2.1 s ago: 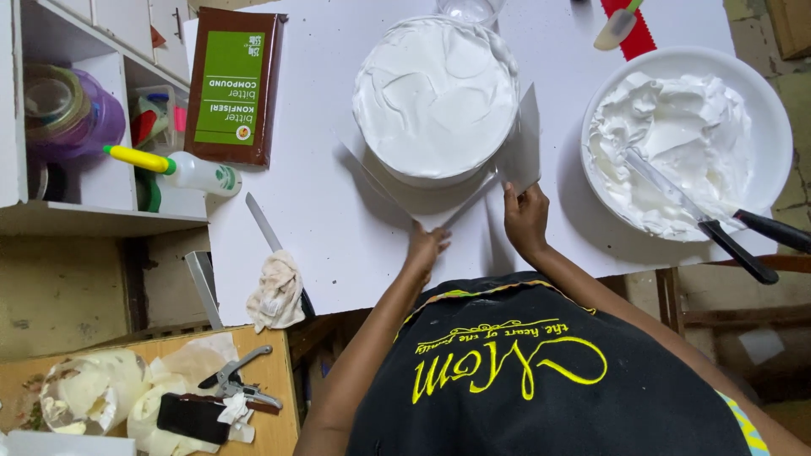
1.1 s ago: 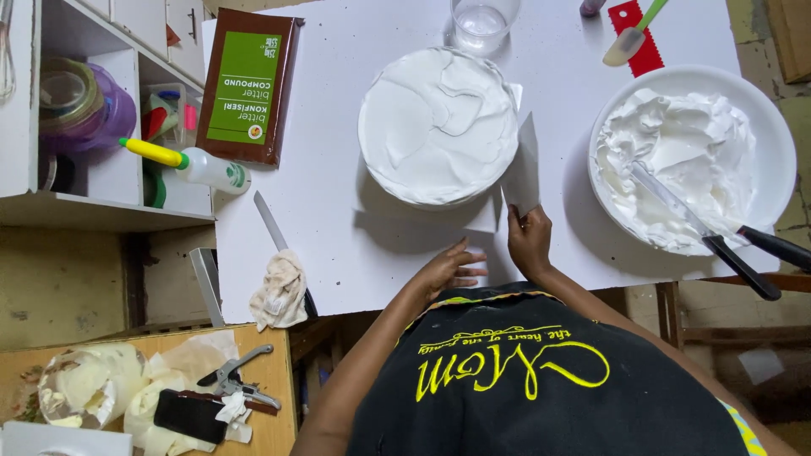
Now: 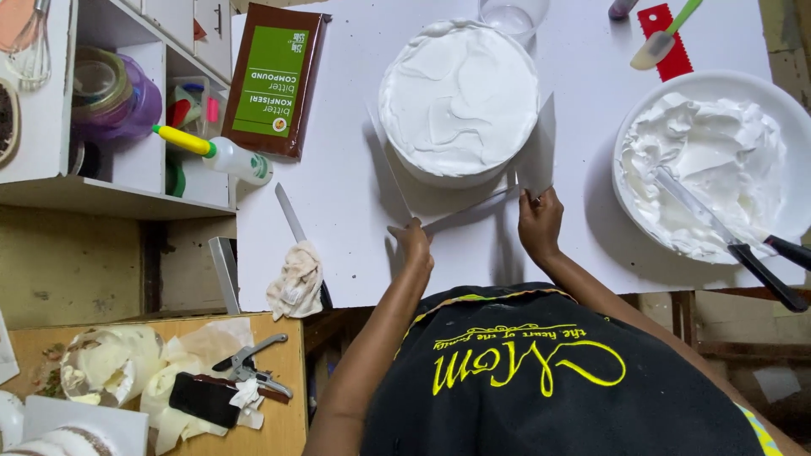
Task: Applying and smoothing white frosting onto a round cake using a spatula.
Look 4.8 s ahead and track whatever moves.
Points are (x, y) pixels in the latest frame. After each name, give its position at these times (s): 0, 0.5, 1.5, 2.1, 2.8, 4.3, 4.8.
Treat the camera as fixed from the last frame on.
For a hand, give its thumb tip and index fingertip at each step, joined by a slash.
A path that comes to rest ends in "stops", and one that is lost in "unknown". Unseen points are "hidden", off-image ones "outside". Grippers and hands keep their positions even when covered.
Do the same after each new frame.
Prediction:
round white frosted cake on square board: (459, 105) (454, 122) (461, 118) stops
white plastic cake scraper: (539, 146) (536, 163) (600, 191) (608, 164) (656, 159) (270, 147) (327, 192)
metal icing spatula with black handle: (725, 234) (725, 234) (725, 234) (729, 231) (717, 284) (767, 362) (752, 329)
left hand: (420, 222)/(387, 231) (419, 225)/(414, 225) (588, 243)/(633, 242) (559, 177)/(562, 173) (613, 170)/(609, 155) (280, 200)/(286, 176) (324, 217)/(330, 214)
right hand: (528, 197)/(527, 192) (527, 210)/(528, 208) (600, 236)/(593, 210) (784, 279)/(761, 251) (753, 333)/(710, 328) (800, 410)/(779, 412) (740, 388)/(763, 360)

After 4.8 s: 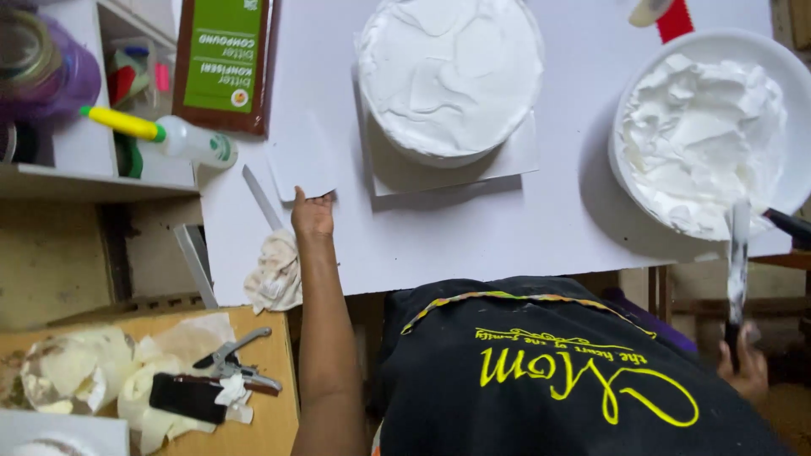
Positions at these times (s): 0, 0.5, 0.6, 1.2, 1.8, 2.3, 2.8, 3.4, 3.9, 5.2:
round white frosted cake on square board: (450, 79) (450, 79) (450, 79) (450, 79) (450, 79) (450, 79) (453, 81) (454, 83) (463, 82) (450, 59)
metal icing spatula with black handle: (738, 285) (598, 197) (558, 172) (173, 305) (373, 283) (616, 73) (573, 70) (469, 147) (685, 168) (602, 49)
crumpled off-white cloth: (274, 274) (258, 267) (258, 269) (253, 305) (247, 265) (272, 262) stops
left hand: (298, 186)/(305, 183) (291, 257)/(263, 250) (273, 262)/(255, 256) (274, 299)/(257, 288) (245, 255)/(235, 274) (306, 139)/(311, 132) (312, 117)/(334, 121) (320, 140)/(340, 135) (374, 186)/(394, 196) (343, 144)/(348, 148)
right hand: (723, 341)/(747, 315) (649, 211)/(624, 210) (591, 203)/(568, 210) (290, 284)/(290, 281) (431, 266)/(431, 275) (613, 134)/(615, 98) (580, 131)/(578, 96) (511, 188)/(494, 164) (652, 228)/(667, 199) (600, 125)/(608, 80)

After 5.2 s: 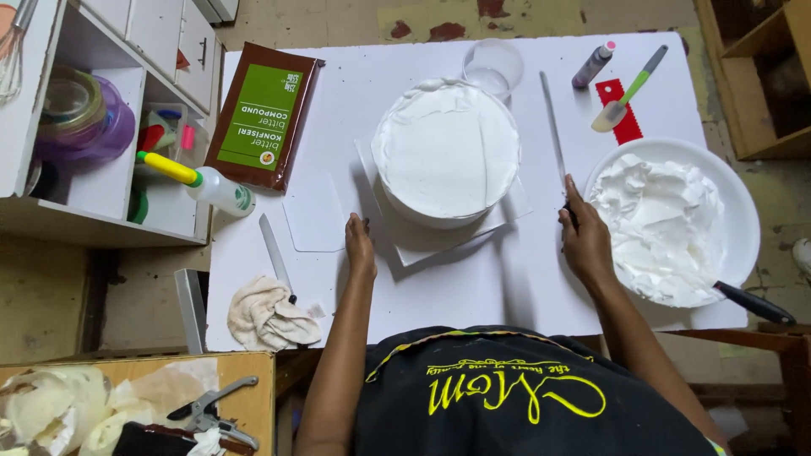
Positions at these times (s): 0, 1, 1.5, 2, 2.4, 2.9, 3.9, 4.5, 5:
round white frosted cake on square board: (446, 155) (440, 162) (437, 164) (445, 174) (454, 177) (454, 170) (457, 158) stops
metal icing spatula with black handle: (559, 158) (465, 198) (503, 174) (503, 185) (547, 185) (619, 270) (550, 161) (485, 190) (542, 165)
left hand: (352, 212)/(354, 216) (343, 219)/(346, 217) (349, 239)/(356, 238) (386, 261)/(402, 266) (366, 240)/(379, 244) (414, 260)/(422, 268) (400, 249)/(402, 253) (408, 249)/(411, 251) (360, 211)/(351, 213)
right hand: (563, 212)/(567, 180) (500, 239)/(487, 210) (521, 220)/(516, 191) (524, 247)/(517, 216) (560, 233)/(557, 207) (608, 314)/(622, 287) (560, 204)/(561, 182) (505, 228)/(498, 208) (555, 204)/(552, 184)

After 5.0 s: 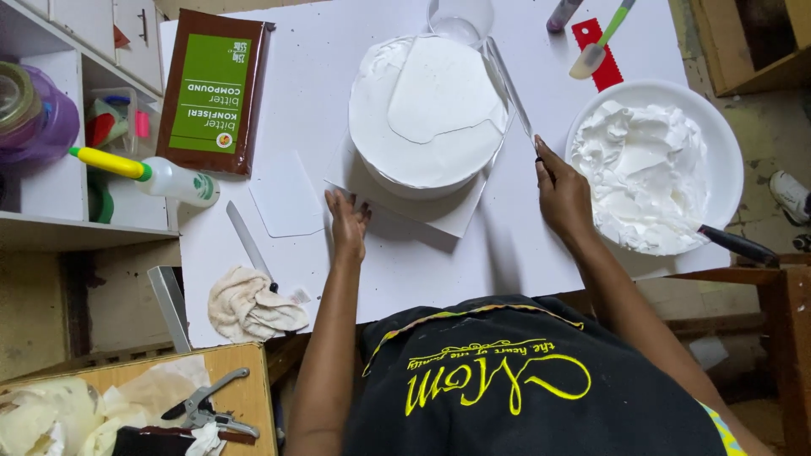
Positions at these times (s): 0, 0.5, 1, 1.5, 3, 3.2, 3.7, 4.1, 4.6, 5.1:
round white frosted cake on square board: (427, 118) (422, 116) (411, 118) (405, 128) (458, 134) (455, 130) (453, 136) (457, 137) (443, 138) (442, 143)
metal icing spatula with black handle: (523, 120) (430, 170) (504, 133) (409, 193) (657, 267) (650, 341) (684, 301) (663, 257) (680, 321) (635, 323)
left hand: (334, 190)/(326, 192) (332, 201)/(328, 196) (344, 223)/(359, 221) (405, 245)/(418, 247) (419, 251)/(429, 248) (413, 252)/(423, 248) (410, 255)/(418, 251) (409, 256)/(414, 259) (396, 262)/(392, 253) (372, 270)/(360, 263)
right hand: (540, 162)/(535, 140) (469, 203)/(459, 186) (525, 177)/(520, 152) (445, 224)/(434, 204) (671, 303)/(663, 302) (671, 375)/(661, 374) (678, 338)/(674, 327) (649, 304)/(662, 280) (680, 362)/(682, 343) (627, 359)/(638, 344)

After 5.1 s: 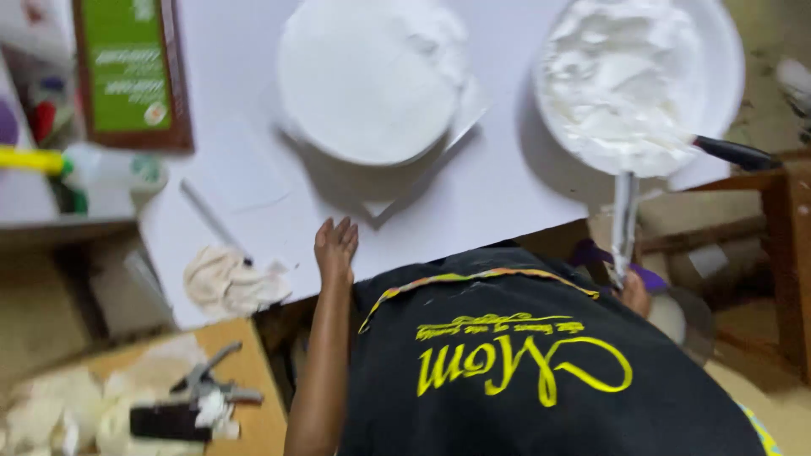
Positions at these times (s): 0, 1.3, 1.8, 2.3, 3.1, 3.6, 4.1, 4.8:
round white frosted cake on square board: (371, 79) (371, 79) (371, 79) (371, 79) (371, 79) (371, 79) (390, 62) (390, 60)
metal icing spatula with black handle: (622, 247) (202, 269) (190, 355) (172, 269) (253, 298) (533, 47) (500, 37) (436, 78)
crumpled off-white cloth: (233, 282) (207, 339) (233, 353) (253, 310) (259, 281) (234, 282) stops
left hand: (339, 227)/(328, 221) (189, 360)/(183, 353) (230, 340)/(198, 382) (279, 311)/(261, 318) (232, 289)/(222, 282) (279, 228)/(255, 234) (278, 156)/(312, 156) (264, 146)/(280, 141)
right hand: (614, 284)/(625, 268) (219, 270)/(231, 313) (231, 344)/(274, 360) (244, 303)/(228, 242) (319, 300)/(264, 248) (538, 115)/(546, 77) (518, 91)/(515, 56) (469, 122)/(456, 93)

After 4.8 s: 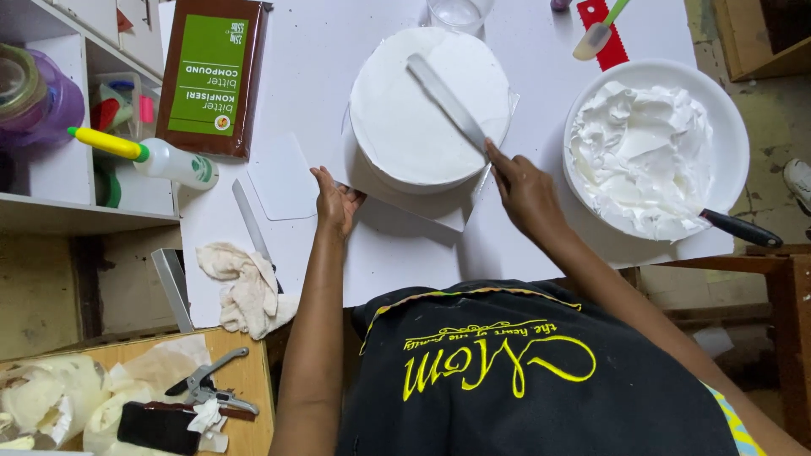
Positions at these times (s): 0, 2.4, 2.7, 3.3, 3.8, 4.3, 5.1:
metal icing spatula with black handle: (471, 130) (795, 221) (717, 260) (461, 157) (204, 306) (340, 263) (521, 123)
crumpled off-white cloth: (248, 289) (248, 289) (248, 289) (238, 296) (281, 298) (222, 309) (245, 297)
right hand: (495, 170)/(487, 145) (737, 235)/(721, 235) (693, 253)/(684, 255) (493, 201)/(482, 167) (265, 291)/(240, 256) (378, 253)/(365, 253) (531, 171)/(531, 141)

